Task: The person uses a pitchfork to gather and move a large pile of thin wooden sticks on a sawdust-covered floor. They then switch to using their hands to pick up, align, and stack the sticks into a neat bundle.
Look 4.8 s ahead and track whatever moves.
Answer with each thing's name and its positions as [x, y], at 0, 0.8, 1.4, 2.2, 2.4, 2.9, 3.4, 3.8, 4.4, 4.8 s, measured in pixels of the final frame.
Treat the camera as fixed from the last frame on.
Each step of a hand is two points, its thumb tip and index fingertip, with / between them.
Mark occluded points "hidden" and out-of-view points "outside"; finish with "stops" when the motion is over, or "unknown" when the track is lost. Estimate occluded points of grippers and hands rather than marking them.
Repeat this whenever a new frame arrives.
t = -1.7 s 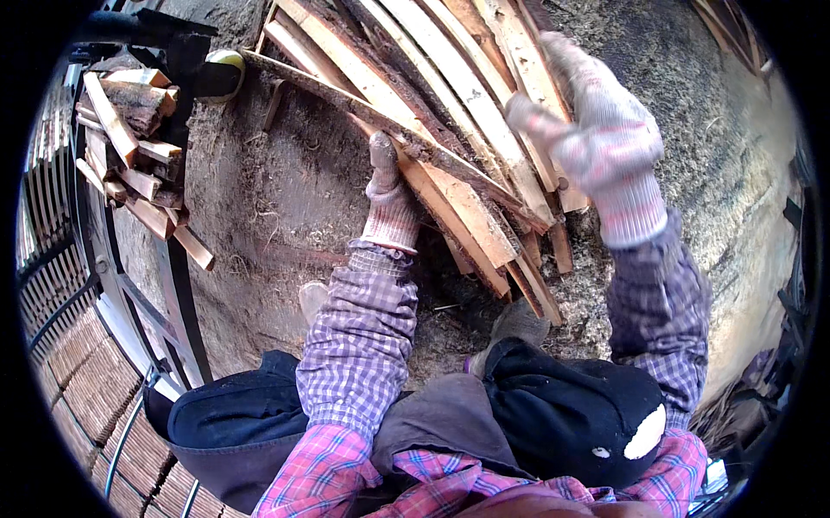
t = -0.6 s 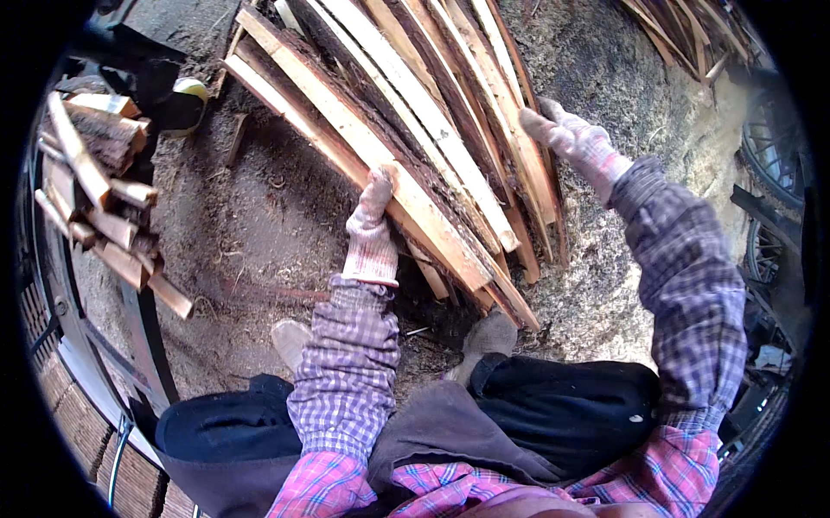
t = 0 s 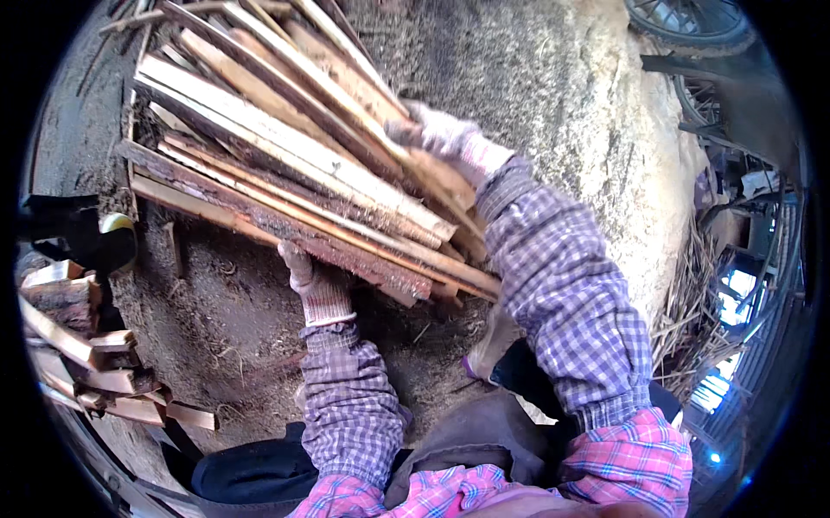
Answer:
large bundle of wooden slats: [311, 168] [298, 202] [307, 211] [304, 206] [300, 223] [324, 244] [373, 343] [452, 364] outside outside
left hand: [279, 249]/[300, 207] [285, 292]/[295, 249] [302, 286]/[311, 246] [283, 288]/[297, 244] [306, 306]/[314, 283] [268, 297]/[288, 267] [358, 405]/[374, 388] [455, 436]/[476, 406] unknown
right hand: [382, 134]/[399, 112] [396, 176]/[381, 191] [383, 145]/[367, 165] [351, 137]/[347, 140] [368, 138]/[363, 146] [389, 163]/[379, 174] [465, 284]/[437, 297] [628, 324]/[586, 341] outside unknown

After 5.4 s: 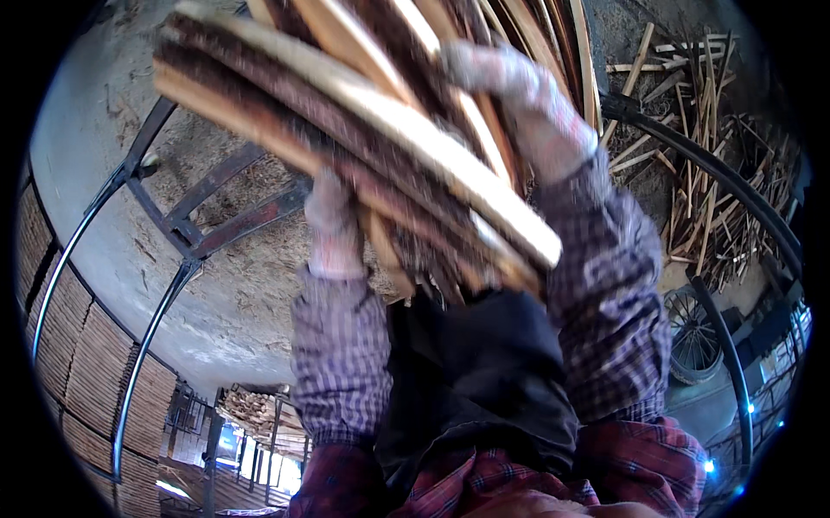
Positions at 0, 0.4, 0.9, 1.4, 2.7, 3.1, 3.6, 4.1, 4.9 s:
large bundle of wooden slats: [376, 123] [413, 64] [428, 84] [412, 82] [418, 49] stops
long reddish bark-covered slat: hidden hidden hidden [370, 81] [511, 288] [549, 270] hidden hidden hidden
narrow wooden stick with bark edge: hidden hidden [601, 198] [601, 198] [601, 198] [601, 198] [601, 198] [587, 179] [564, 155]
left hand: [324, 158]/[342, 141] [380, 72]/[368, 64] [337, 59]/[350, 69] [326, 74]/[343, 55] [345, 57]/[349, 60] [351, 100]/[355, 98] [340, 194]/[329, 177] [547, 240]/[525, 216] [561, 174]/[556, 150]
right hand: [506, 70]/[442, 66] [462, 53]/[501, 34] [523, 200]/[533, 205] [500, 179]/[490, 185] [550, 425]/[546, 415] [555, 420]/[551, 409] [555, 226]/[559, 214] [609, 245]/[623, 224] [596, 209]/[607, 187]

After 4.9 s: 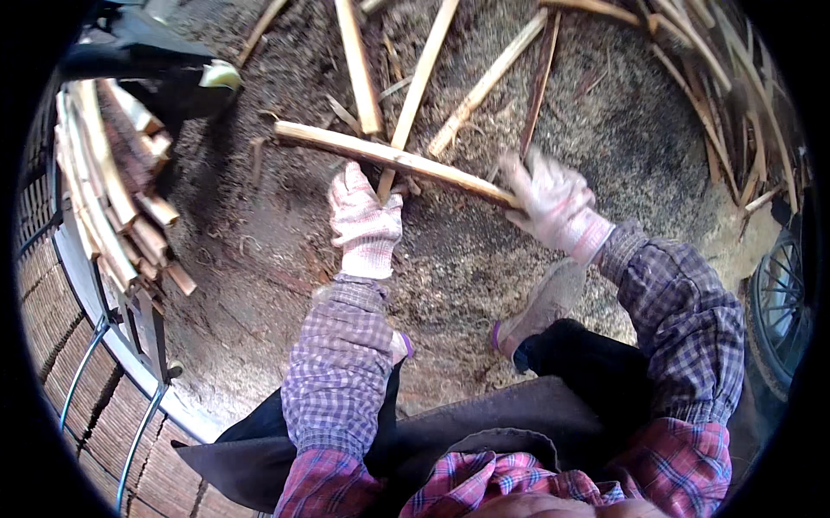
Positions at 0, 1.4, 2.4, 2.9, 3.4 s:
narrow wooden stick with bark edge: [396, 159] outside [322, 31] [343, 43] [300, 22]
thin pale wooden stick: [418, 88] outside outside outside outside
dark bark-covered slat: hidden [718, 46] [682, 185] [661, 220] [683, 354]
flat orange-brown slat: hidden hidden [684, 182] [651, 195] [651, 195]
thin brown wooden strip: hidden hidden [676, 214] [660, 243] [689, 262]
left hand: [405, 193]/[348, 163] [355, 50]/[338, 41] [372, 78]/[358, 69] [401, 107]/[405, 88] [319, 74]/[340, 76]
right hand: [523, 217]/[513, 159] [708, 49]/[725, 67] [639, 280]/[662, 263] [653, 329]/[671, 311] [628, 358]/[634, 363]

